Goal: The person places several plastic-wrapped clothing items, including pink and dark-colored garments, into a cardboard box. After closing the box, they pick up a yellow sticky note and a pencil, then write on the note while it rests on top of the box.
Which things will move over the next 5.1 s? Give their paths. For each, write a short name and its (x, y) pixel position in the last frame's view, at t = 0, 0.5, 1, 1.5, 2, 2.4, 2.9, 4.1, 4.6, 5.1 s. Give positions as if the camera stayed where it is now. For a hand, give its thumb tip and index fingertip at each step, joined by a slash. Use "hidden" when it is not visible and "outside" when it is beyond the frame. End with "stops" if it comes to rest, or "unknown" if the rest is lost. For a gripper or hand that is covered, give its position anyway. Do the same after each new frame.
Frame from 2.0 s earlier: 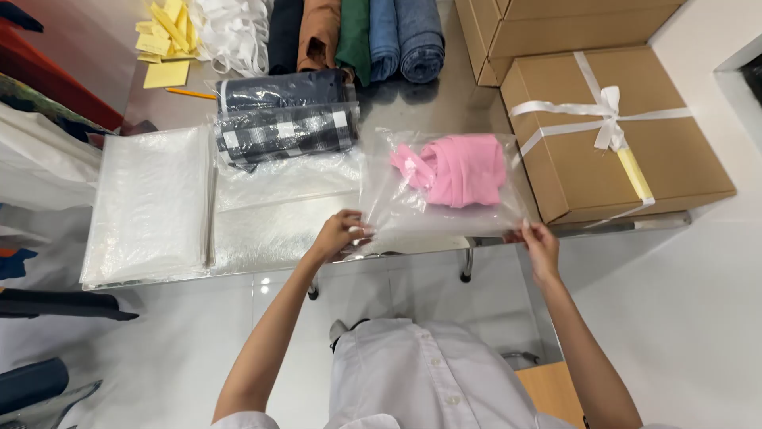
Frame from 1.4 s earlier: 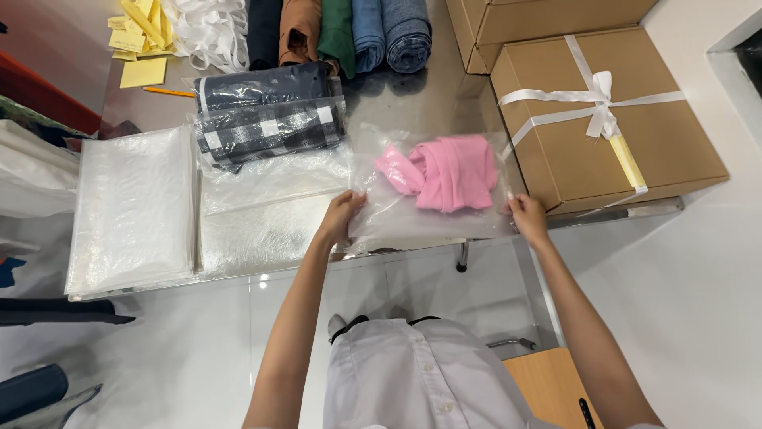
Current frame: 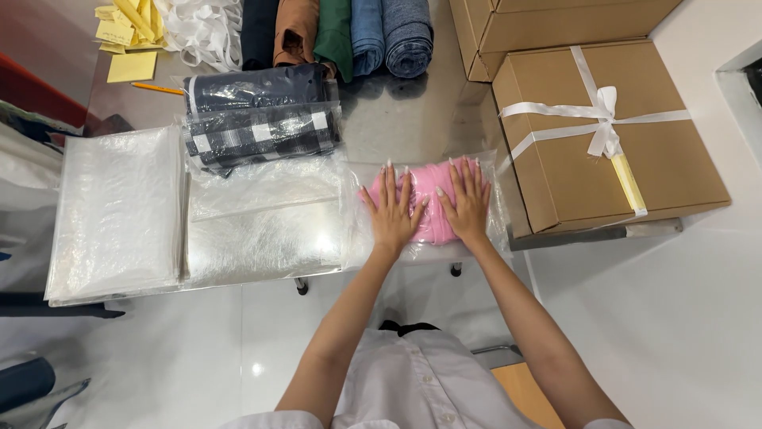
pink garment in clear plastic bag: (425, 207) (427, 199) (426, 203) (432, 206) (322, 183) (278, 179) (277, 168) stops
left hand: (427, 200)/(408, 171) (426, 200)/(408, 171) (379, 200)/(361, 185) (367, 202)/(347, 200) (238, 174)/(234, 180) (195, 170)/(175, 156) (210, 34)/(215, 40) outside outside outside
right hand: (437, 190)/(449, 164) (435, 191)/(449, 165) (475, 195)/(490, 176) (483, 192)/(488, 198) (396, 155)/(393, 160) (369, 155)/(377, 153) (423, 67)/(430, 64) outside outside outside

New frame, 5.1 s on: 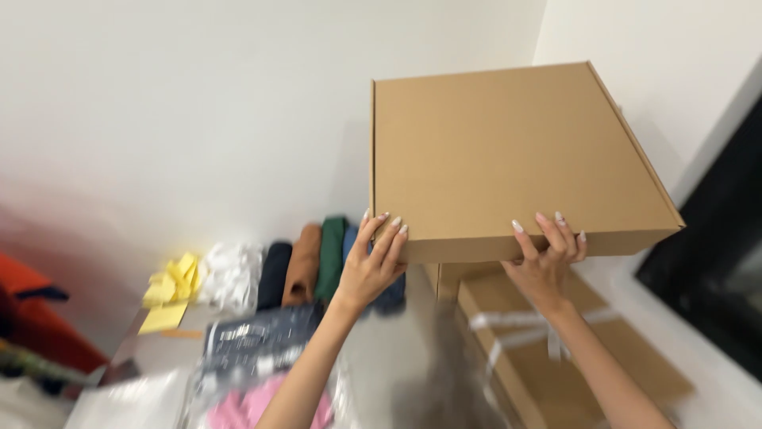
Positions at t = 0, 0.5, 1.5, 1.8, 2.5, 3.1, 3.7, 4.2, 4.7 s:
plain cardboard box with hinged lid: (506, 164) (507, 302) (530, 342) (529, 330) (542, 316) (518, 301) stops
left hand: (404, 254)/(407, 227) outside/(414, 404) outside/(482, 416) (490, 428)/(467, 374) (481, 258)/(452, 219) (455, 211)/(421, 214) (437, 307)/(400, 297) (312, 414)/(304, 409) outside
right hand: (507, 237)/(515, 227) (514, 427)/(522, 404) outside (616, 398)/(603, 394) (629, 197)/(641, 182) (599, 224)/(604, 206) (578, 302)/(577, 281) (435, 370)/(431, 353) (325, 386)/(336, 371)

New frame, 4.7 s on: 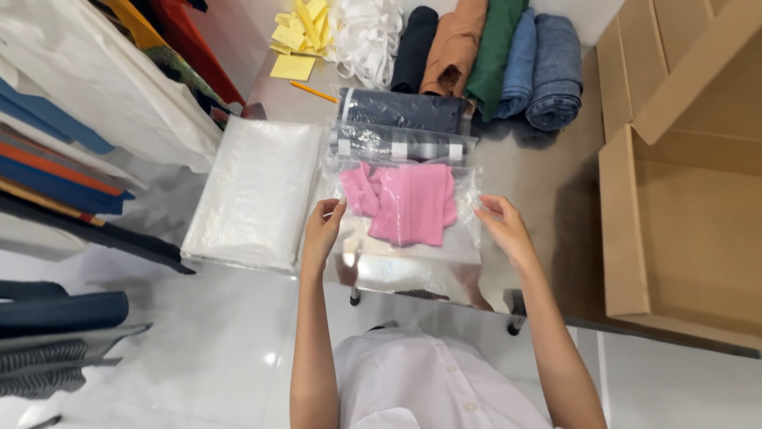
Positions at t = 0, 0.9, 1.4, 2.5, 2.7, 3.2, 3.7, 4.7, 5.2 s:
pink garment in clear plastic bag: (402, 206) (408, 212) (587, 207) (700, 217) (722, 219) (725, 213) stops
plaid garment in clear plastic bag: (399, 148) (399, 148) (399, 148) (399, 148) (399, 148) (399, 148) (399, 148) (404, 167) (429, 212)
left hand: (346, 198)/(341, 202) (356, 187)/(354, 202) (512, 159)/(512, 174) (603, 176)/(602, 167) (651, 190)/(651, 174) (724, 208)/(707, 191) (429, 160)/(420, 164) (355, 149)/(329, 157) (390, 178)/(351, 189)
right hand: (473, 206)/(482, 196) (474, 213)/(479, 218) (708, 205)/(700, 205) outside outside outside (642, 165)/(637, 155) (455, 160)/(476, 177) (486, 208)/(494, 216)

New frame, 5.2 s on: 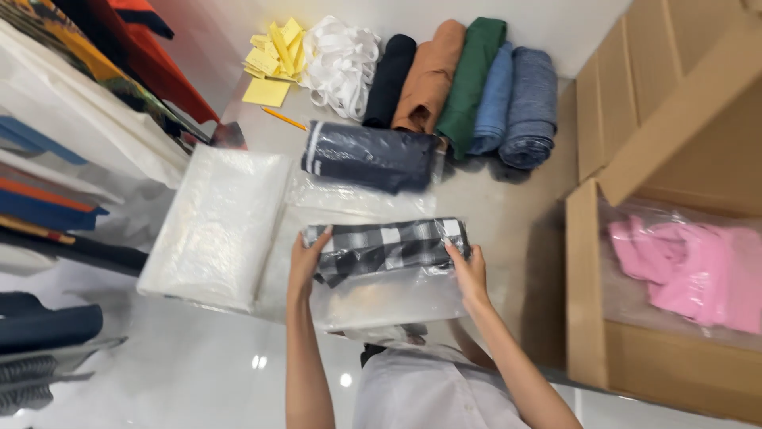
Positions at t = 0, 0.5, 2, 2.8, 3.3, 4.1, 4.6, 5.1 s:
plaid garment in clear plastic bag: (387, 249) (657, 293) (686, 354) (676, 354) stops
navy garment in clear plastic bag: (370, 158) (370, 158) (370, 158) (370, 158) (370, 158) (363, 155) (382, 172) (383, 171)
left hand: (341, 219)/(307, 224) (566, 260)/(499, 234) (628, 321)/(624, 285) (480, 269)/(466, 261) (330, 207)/(318, 211) (314, 178)/(301, 165) (327, 195)/(316, 185) (331, 195)/(331, 193)
right hand: (448, 245)/(458, 251) outside outside (563, 298)/(540, 274) (406, 221)/(424, 205) (420, 190)/(425, 190) (444, 207)/(449, 205) (429, 205)/(438, 205)

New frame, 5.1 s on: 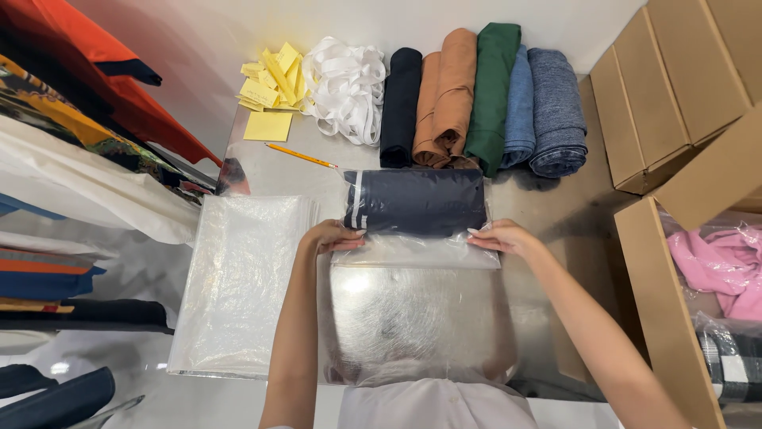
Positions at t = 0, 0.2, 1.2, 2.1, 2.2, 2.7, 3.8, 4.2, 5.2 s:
navy garment in clear plastic bag: (416, 204) (418, 209) (550, 221) outside outside outside (750, 294) (750, 294) hidden
plain cardboard box with hinged lid: (697, 256) (697, 256) (697, 256) (697, 256) (697, 256) (697, 256) outside outside outside
left hand: (364, 237)/(359, 232) (363, 240)/(361, 239) (433, 237)/(416, 251) (730, 335)/(715, 342) (732, 338)/(705, 340) outside (706, 208)/(691, 203) (642, 255)/(641, 246) (658, 293)/(600, 281)
right hand: (469, 233)/(477, 232) (476, 236)/(481, 235) (674, 272)/(685, 281) outside outside outside outside outside outside

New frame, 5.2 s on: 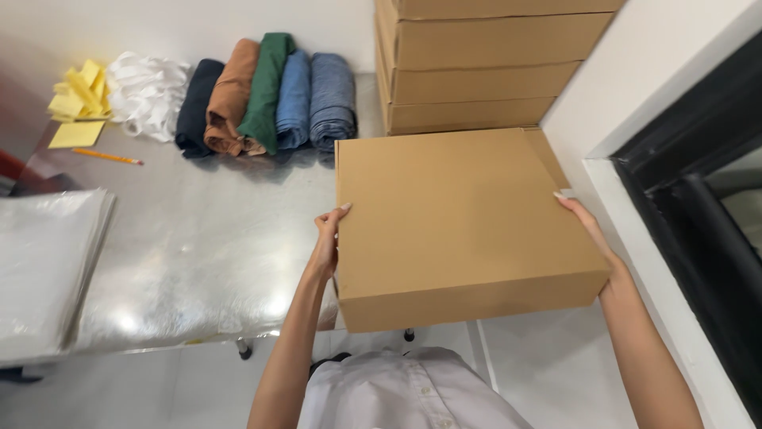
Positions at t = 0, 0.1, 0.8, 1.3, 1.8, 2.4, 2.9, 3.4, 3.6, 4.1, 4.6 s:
plain cardboard box with hinged lid: (464, 224) (438, 225) (249, 260) (209, 241) (219, 232) (219, 242) (230, 242) (236, 238) (243, 237) (242, 235) (233, 237)
left hand: (346, 208)/(336, 216) (322, 209)/(317, 222) (106, 292)/(130, 306) (64, 232)/(92, 251) (70, 241)/(86, 224) (75, 284)/(68, 262) (121, 288)/(113, 285) (241, 247)/(235, 224) (240, 242)/(240, 221) (237, 242)/(236, 220) (199, 280)/(195, 254)
right hand: (553, 194)/(537, 205) (528, 198)/(515, 200) (306, 200)/(309, 208) (247, 201)/(275, 194) (280, 215)/(294, 197) (302, 252)/(321, 225) (298, 262)/(321, 241) (250, 256)/(253, 230) (250, 243)/(243, 219) (245, 224)/(244, 205) (270, 277)/(270, 253)

